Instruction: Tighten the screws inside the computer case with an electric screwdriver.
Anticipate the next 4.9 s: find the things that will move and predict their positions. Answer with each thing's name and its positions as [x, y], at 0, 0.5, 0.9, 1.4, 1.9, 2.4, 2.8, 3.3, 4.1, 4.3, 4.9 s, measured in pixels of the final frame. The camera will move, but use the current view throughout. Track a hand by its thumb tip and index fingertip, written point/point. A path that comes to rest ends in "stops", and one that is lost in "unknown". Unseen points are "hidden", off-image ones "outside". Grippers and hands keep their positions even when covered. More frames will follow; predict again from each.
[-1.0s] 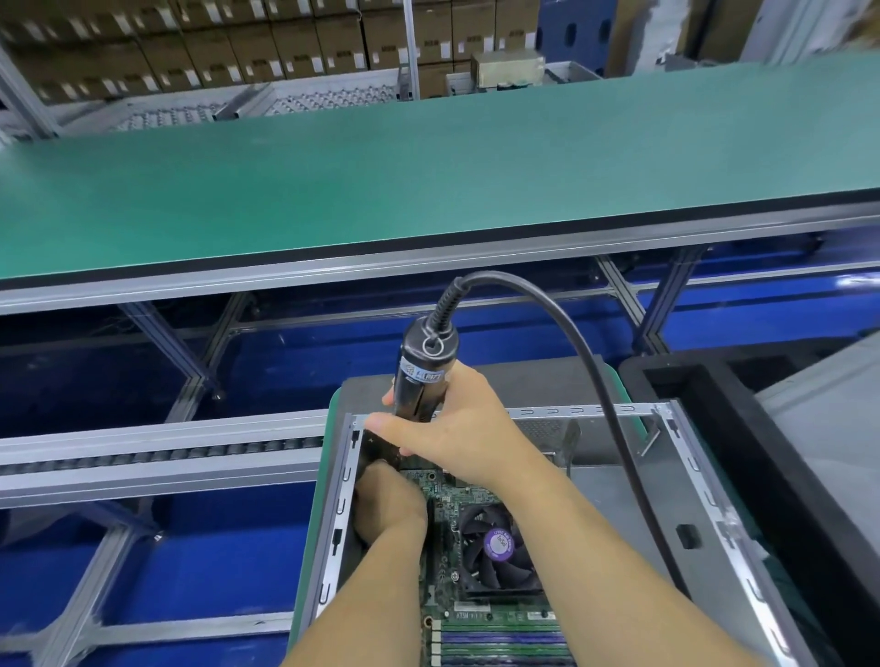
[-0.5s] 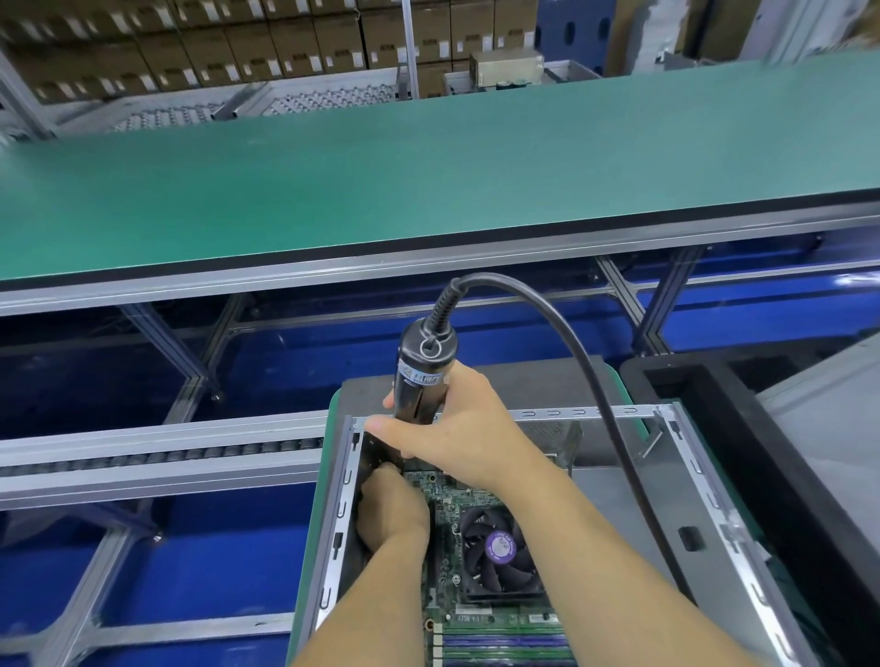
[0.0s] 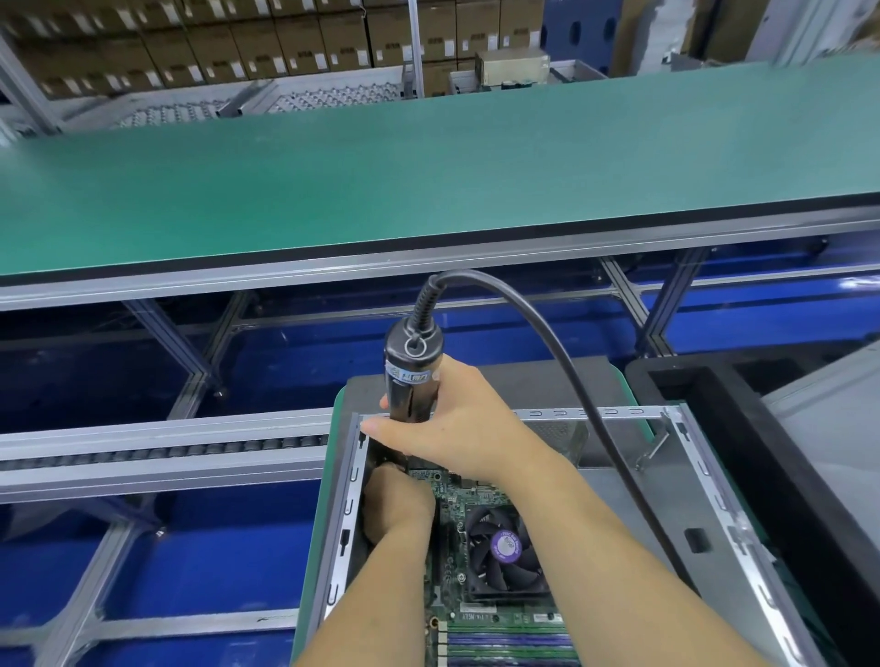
black corded electric screwdriver: [411, 391] [401, 393] [401, 392] [404, 390] [405, 392] [411, 391] [402, 391] [382, 397] [466, 360] [637, 349] outside
left hand: [412, 482]/[408, 483] [422, 500]/[415, 477] [423, 496]/[410, 474] [422, 492]/[412, 475] [427, 493]/[416, 488] [427, 498]/[415, 492] [426, 491]/[416, 495] [440, 546]/[442, 556] [462, 481]/[462, 497] [514, 426]/[555, 430] outside
right hand: [357, 421]/[378, 392] [350, 423]/[368, 396] [352, 425]/[373, 406] [356, 424]/[379, 406] [357, 424]/[378, 403] [362, 425]/[383, 404] [352, 431]/[373, 399] [339, 426]/[359, 415] [407, 374]/[441, 363] [582, 315]/[597, 319] outside

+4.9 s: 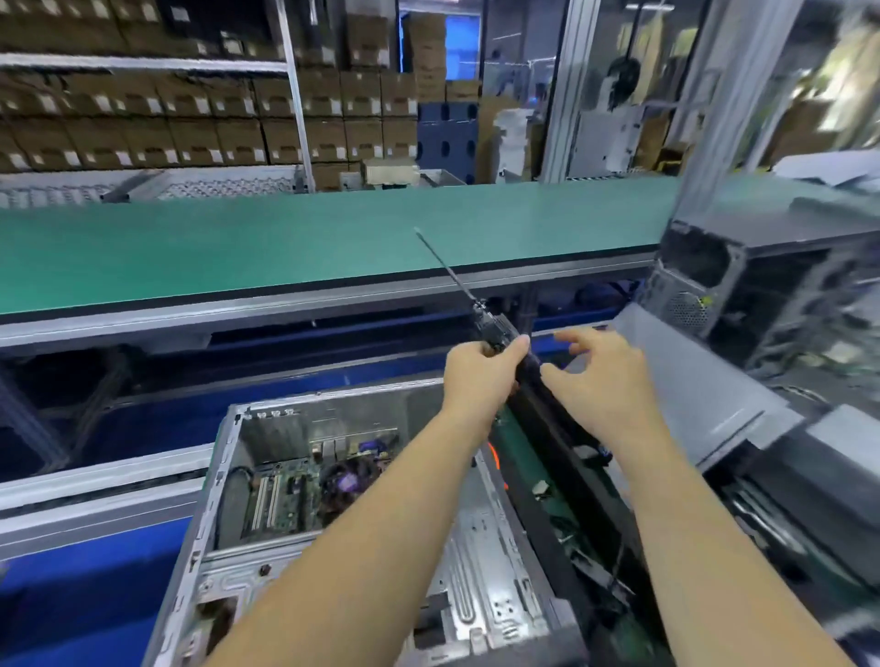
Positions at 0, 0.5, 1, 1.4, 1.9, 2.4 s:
black corded electric screwdriver: [517, 352] [548, 447] [517, 504] [523, 483] [496, 512] outside
long orange-handled screwdriver: [495, 458] [495, 458] [500, 455] [523, 442] [493, 458] outside
left hand: [525, 340]/[517, 370] [521, 425]/[518, 452] [507, 469]/[507, 466] [510, 470]/[509, 465] [439, 490]/[457, 509] outside
right hand: [545, 370]/[549, 346] [527, 470]/[538, 448] [501, 533]/[505, 536] [507, 513]/[515, 498] [470, 542]/[479, 520] outside

